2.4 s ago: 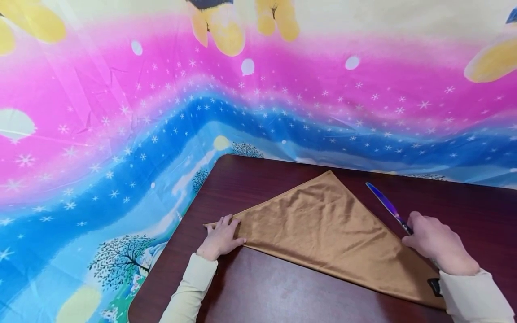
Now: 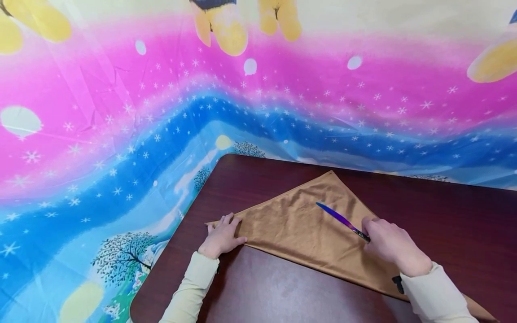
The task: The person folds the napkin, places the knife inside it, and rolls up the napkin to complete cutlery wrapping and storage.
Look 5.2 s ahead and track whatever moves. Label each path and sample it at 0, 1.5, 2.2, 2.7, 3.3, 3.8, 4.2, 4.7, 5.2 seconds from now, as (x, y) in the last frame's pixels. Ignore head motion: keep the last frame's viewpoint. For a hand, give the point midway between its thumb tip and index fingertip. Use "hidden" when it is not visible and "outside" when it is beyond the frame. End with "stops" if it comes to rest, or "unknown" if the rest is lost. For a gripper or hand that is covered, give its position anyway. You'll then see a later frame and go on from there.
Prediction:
iridescent table knife: (355, 230) (331, 246) (327, 254) (327, 257) (325, 259) stops
right hand: (374, 244) (351, 255) (347, 263) (346, 265) (346, 267) stops

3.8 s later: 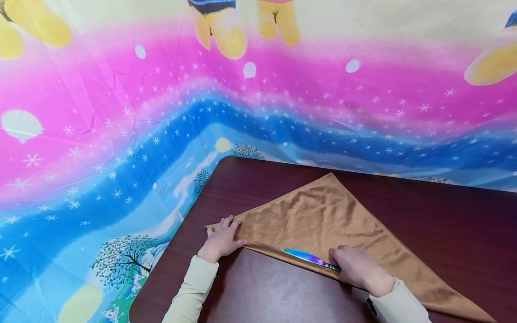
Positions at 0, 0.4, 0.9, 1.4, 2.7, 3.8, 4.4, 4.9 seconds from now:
left hand: (246, 232) (246, 232) (246, 232) (245, 232) (245, 232) (215, 230) (211, 233) (211, 234)

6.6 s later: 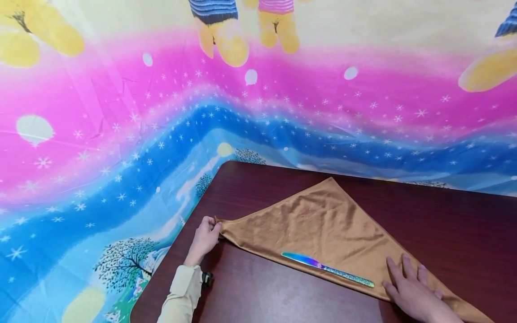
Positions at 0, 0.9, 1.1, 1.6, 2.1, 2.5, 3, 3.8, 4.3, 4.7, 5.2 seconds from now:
left hand: (221, 225) (230, 224) (230, 223) (230, 220) (232, 218) (233, 218) (236, 216) (243, 213) (247, 212) (250, 212) (255, 211)

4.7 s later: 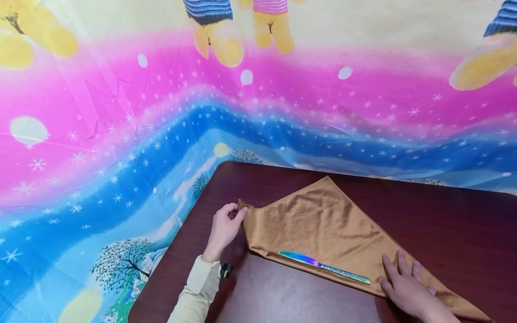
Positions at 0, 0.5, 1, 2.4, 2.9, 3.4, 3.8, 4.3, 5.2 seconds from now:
left hand: (247, 212) (252, 211) (257, 209) (269, 211) (280, 214) (298, 220) (308, 226) (319, 234) (330, 247)

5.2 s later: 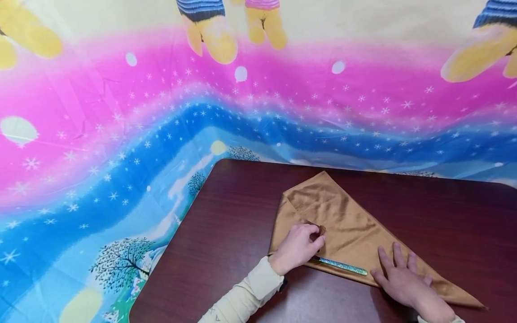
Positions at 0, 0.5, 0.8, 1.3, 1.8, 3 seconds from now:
left hand: (326, 240) (332, 249) (334, 255) (326, 262) (303, 259) (290, 265)

